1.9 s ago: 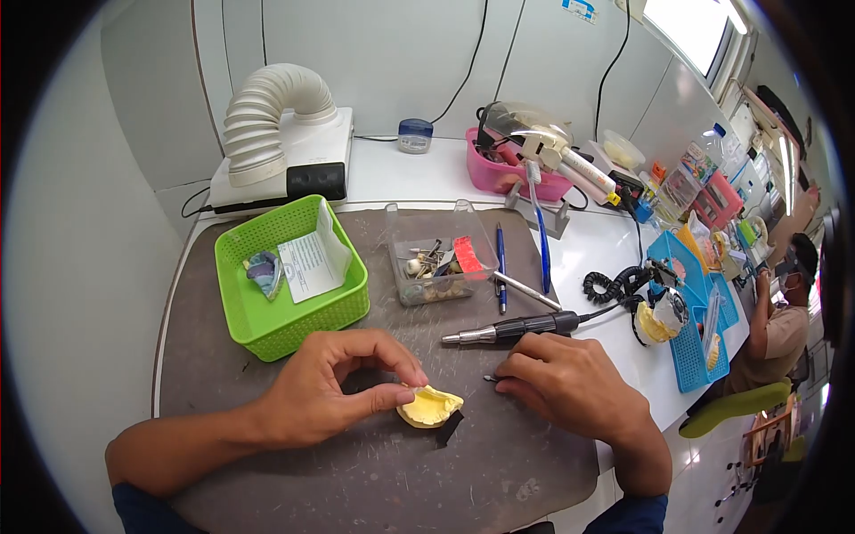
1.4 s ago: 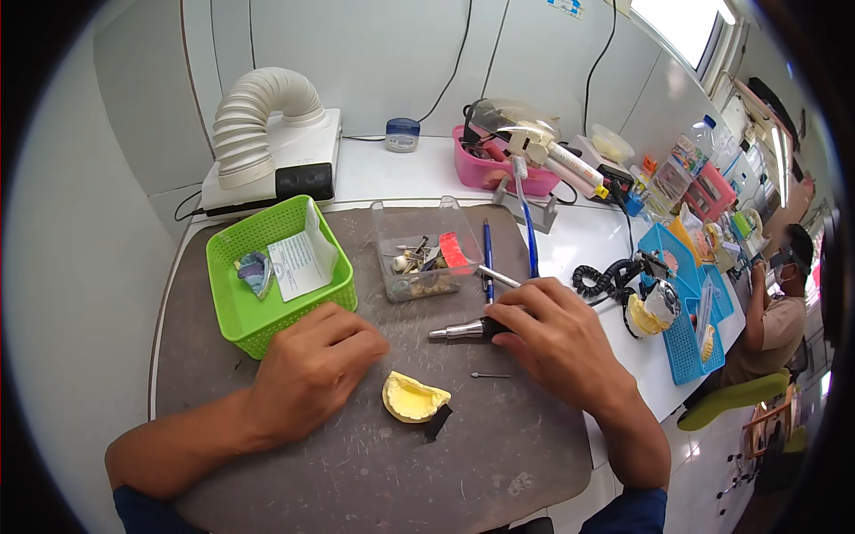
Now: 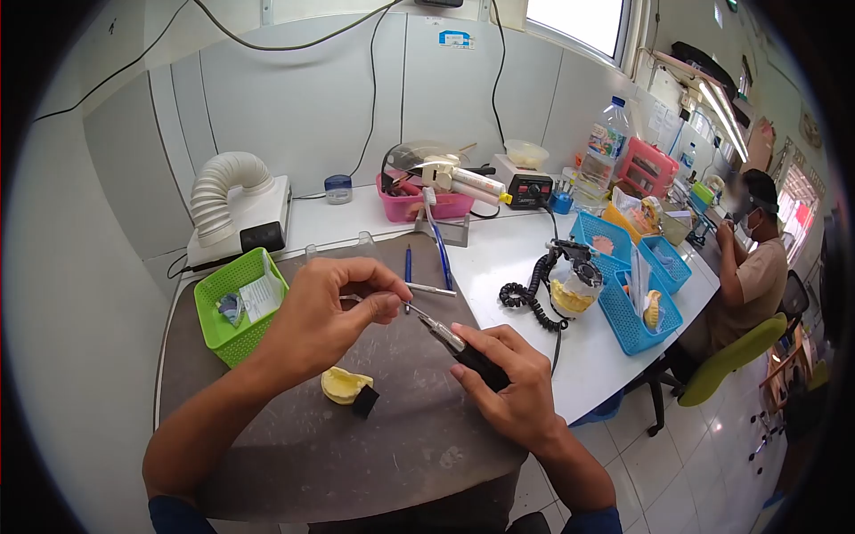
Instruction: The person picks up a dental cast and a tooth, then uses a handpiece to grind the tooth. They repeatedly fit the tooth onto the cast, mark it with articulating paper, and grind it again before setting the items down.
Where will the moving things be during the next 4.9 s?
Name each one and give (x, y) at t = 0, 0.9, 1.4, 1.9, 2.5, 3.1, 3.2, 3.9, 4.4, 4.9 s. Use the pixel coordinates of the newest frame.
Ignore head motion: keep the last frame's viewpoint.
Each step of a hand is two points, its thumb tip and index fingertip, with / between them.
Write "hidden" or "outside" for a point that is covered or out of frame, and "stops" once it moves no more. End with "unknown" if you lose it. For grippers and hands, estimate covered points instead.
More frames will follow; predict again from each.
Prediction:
black and silver dental handpiece: (473, 358) (474, 360) (471, 353) (391, 357) (442, 381) (469, 376) (481, 403) (518, 407) (516, 407) (524, 414)
small metal grinding bur: (410, 308) (414, 316) (389, 322) (340, 347) (375, 354) (405, 360) (423, 448) (425, 459) (427, 444) (421, 424)
left hand: (396, 304)/(401, 301) (412, 322)/(415, 301) (459, 405)/(452, 369) (479, 394)/(486, 387) (486, 390)/(495, 386) (489, 407)/(493, 383) (484, 411)/(491, 373) (325, 354)/(339, 331) (309, 347)/(314, 329) (311, 352)/(316, 339)
right hand: (456, 371)/(456, 324) (457, 372)/(454, 325) (452, 369)/(436, 321) (373, 362)/(372, 333) (344, 347)/(360, 336) (431, 388)/(429, 354) (487, 463)/(490, 415) (464, 437)/(436, 426) (467, 435)/(437, 418) (464, 427)/(441, 408)

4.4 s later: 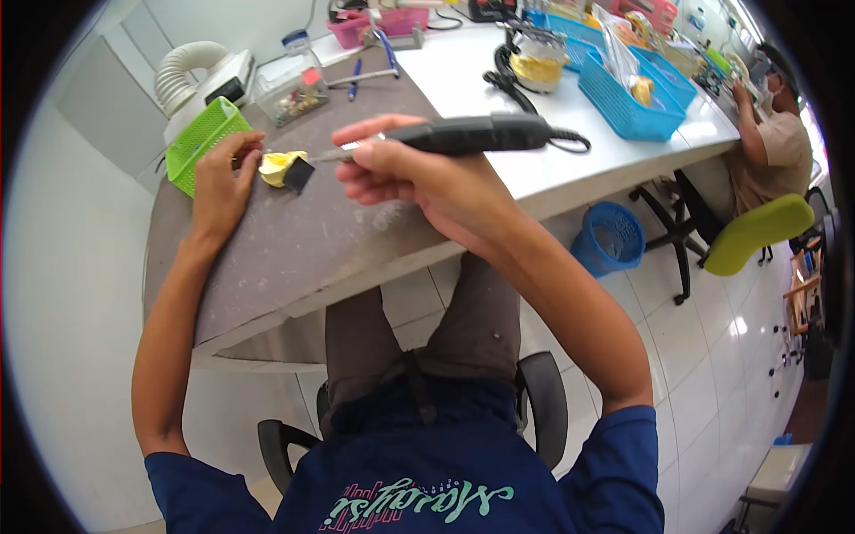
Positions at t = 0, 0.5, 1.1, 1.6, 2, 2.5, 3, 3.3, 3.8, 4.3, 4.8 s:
yellow plaster dental cast: (278, 167) (278, 167) (278, 167) (278, 167) (278, 167) (316, 148) (314, 145) (324, 152) stops
black and silver dental handpiece: (448, 136) (443, 131) (274, 206) (247, 118) (311, 102) (315, 113) (297, 91) (290, 98) (290, 103) stops
small white artificial tooth: hidden hidden (272, 144) (259, 137) (271, 119) (263, 124) (266, 129) stops
small metal grinding bur: (314, 160) (322, 152) (185, 307) (205, 184) (283, 87) (309, 81) (273, 105) (270, 119) (270, 124) stops
left hand: (255, 152)/(259, 135) (258, 156)/(262, 144) (271, 149)/(267, 147) (253, 138)/(253, 139) (262, 119)/(267, 117) (258, 125)/(260, 120) (256, 131)/(265, 129) stops
right hand: (361, 144)/(339, 144) (366, 145)/(348, 139) (237, 371)/(246, 326) (218, 186)/(233, 170) (274, 143)/(294, 113) (297, 148)/(302, 112) (280, 128)/(273, 102) (276, 136)/(276, 106) (276, 146)/(275, 113) stops

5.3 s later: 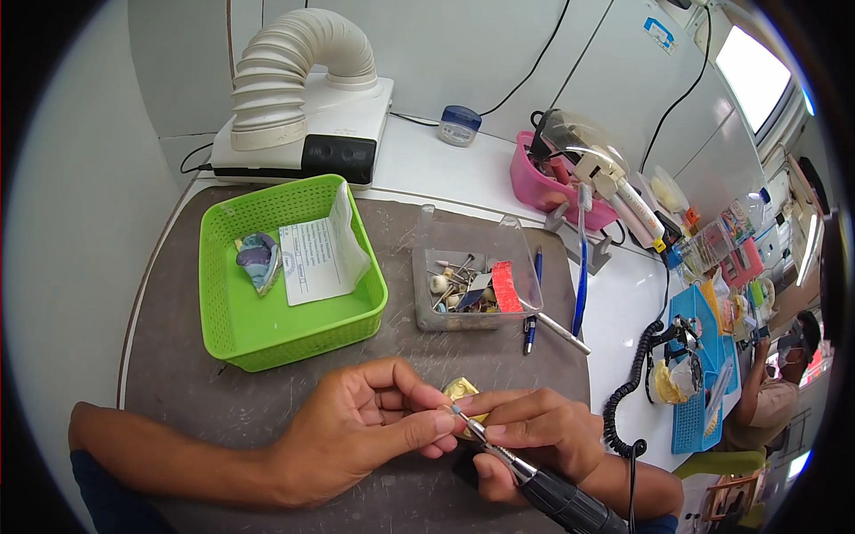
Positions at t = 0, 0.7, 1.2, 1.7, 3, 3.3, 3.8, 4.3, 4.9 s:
yellow plaster dental cast: (465, 403) (465, 403) (465, 403) (465, 403) (465, 403) (465, 403) (460, 408) (452, 425) (451, 423)
black and silver dental handpiece: (548, 490) (546, 490) (547, 489) (638, 437) (613, 360) stops
small white artificial tooth: (450, 411) (448, 412) (449, 411) (449, 411) (452, 402) (481, 404) (525, 405) (488, 421) (477, 429)
small metal grinding bur: (458, 411) (457, 413) (457, 411) (534, 373) hidden hidden hidden hidden hidden
left hand: (439, 420)/(437, 405) (439, 422)/(438, 407) (440, 424)/(437, 406) (441, 422)/(442, 399) (438, 396)/(445, 400) (463, 397)/(457, 401) (450, 442)/(484, 399) (460, 460)/(464, 417) (457, 464)/(462, 413)
right hand: (456, 462)/(484, 431) (458, 463)/(484, 431) (456, 464)/(482, 431) (574, 397)/(567, 389) (524, 408)/(538, 376) (479, 408)/(480, 393) (535, 410)/(531, 393) (502, 425)/(494, 410) (492, 432)/(493, 419)

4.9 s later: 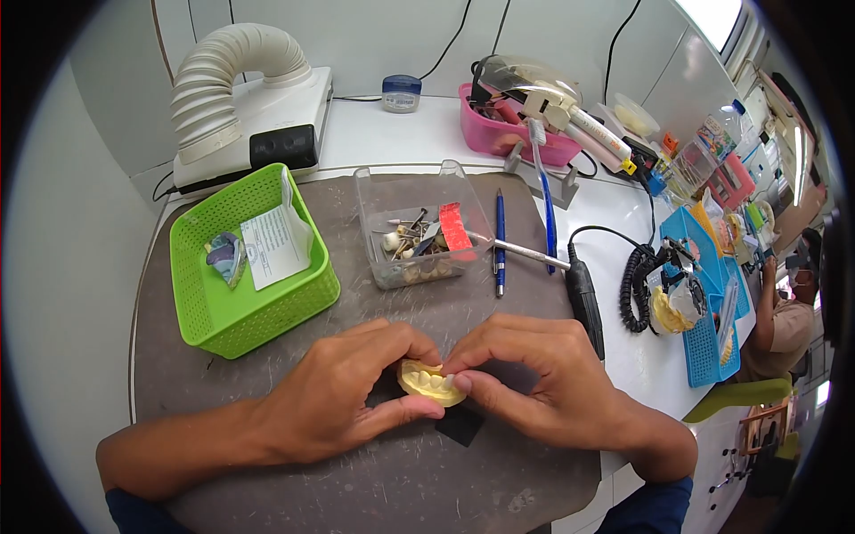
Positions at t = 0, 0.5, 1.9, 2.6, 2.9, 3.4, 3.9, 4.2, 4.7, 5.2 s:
yellow plaster dental cast: (433, 382) (432, 382) (431, 368) (430, 369) (430, 384) (424, 397) stops
black articulating paper: (460, 425) (460, 425) hidden (491, 382) (488, 358) (480, 354) (485, 359) (475, 358) (471, 366) (475, 360)
small white artificial tooth: (445, 379) (441, 379) (431, 357) (432, 359) hidden hidden hidden hidden hidden hidden
left hand: (434, 421)/(430, 365) (436, 422)/(428, 356) (425, 387)/(428, 344) (423, 391)/(430, 337) (428, 420)/(445, 354) (417, 393)/(437, 362) (411, 385)/(429, 362) (415, 385)/(430, 363) (432, 382)/(426, 367) (417, 375)/(421, 359)
right hand: (460, 381)/(460, 367) (460, 383)/(460, 368) (492, 440)/(452, 412) (494, 397)/(507, 358) (491, 376)/(513, 349) (499, 367)/(474, 346) (491, 366)/(473, 349) (487, 365)/(464, 345) (472, 374)/(456, 356) (498, 352)/(480, 343)

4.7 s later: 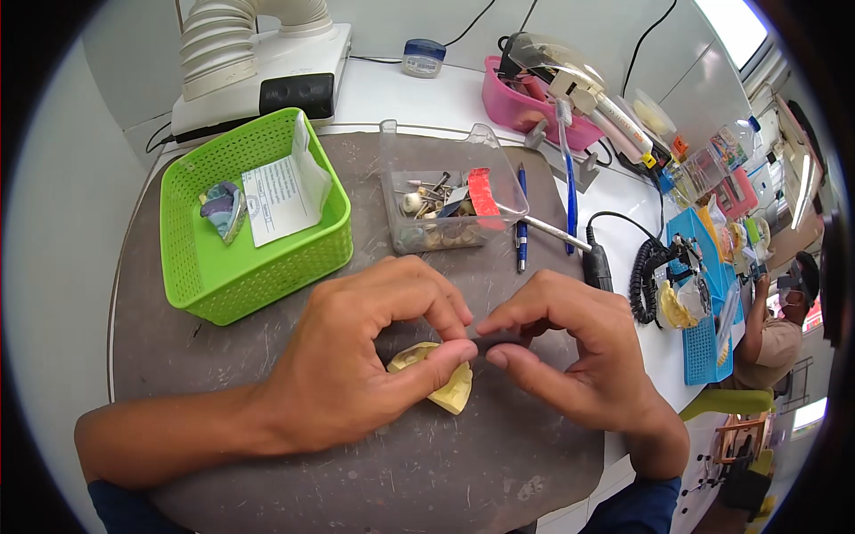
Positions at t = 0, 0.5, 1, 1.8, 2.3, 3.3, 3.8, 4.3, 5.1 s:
black articulating paper: (497, 343) (500, 337) (502, 365) (497, 366) (487, 354) (487, 351) (484, 349) (483, 345) (489, 350)
left hand: (460, 359)/(455, 341) (441, 350)/(446, 333) (440, 363)/(446, 350) stops
right hand: (502, 352)/(488, 331) (527, 329)/(513, 318) (527, 351)/(510, 347) (519, 353)/(504, 345) (516, 343)/(496, 342) (513, 334)/(495, 333) (510, 334)/(491, 332) (498, 345)/(481, 317) (494, 352)/(475, 335)

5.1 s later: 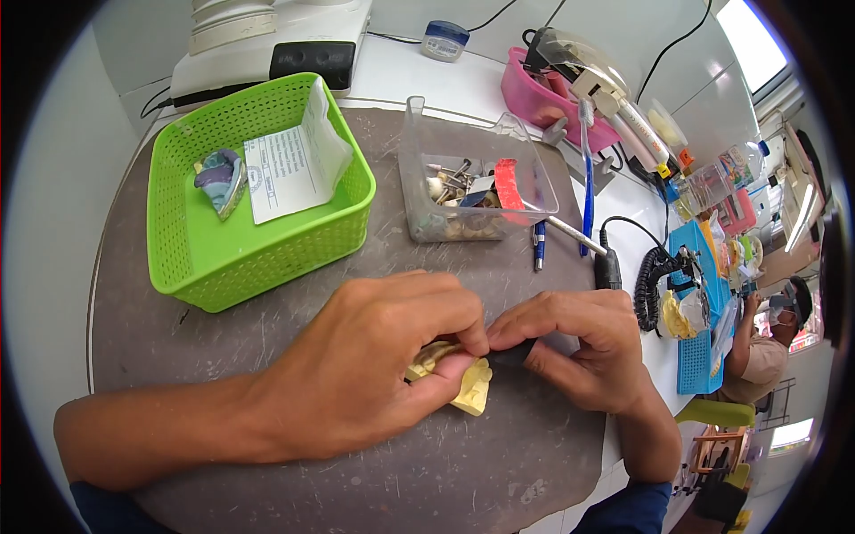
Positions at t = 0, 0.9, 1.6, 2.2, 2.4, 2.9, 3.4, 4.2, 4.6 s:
yellow plaster dental cast: (460, 379) (462, 382) (459, 380) (461, 381) (461, 382) (460, 381) (459, 393) (467, 404) (462, 399)
black articulating paper: (509, 352) (506, 347) (509, 351) (508, 356) (508, 355) (540, 323) (552, 350) (515, 374) (496, 434)
left hand: (452, 361)/(461, 350) (462, 362)/(465, 347) (463, 367)/(464, 353) (458, 364)/(460, 350) (460, 365)/(461, 351) (454, 377)/(465, 352) (403, 388)/(456, 373) (434, 397)/(450, 383) (434, 418)/(454, 405)
right hand: (512, 354)/(497, 336) (500, 363)/(497, 320) (481, 389)/(505, 312) (517, 358)/(503, 341) (518, 352)/(503, 343) (546, 333)/(535, 319) (548, 357)/(543, 338) (527, 370)/(521, 362) (525, 430)/(503, 431)

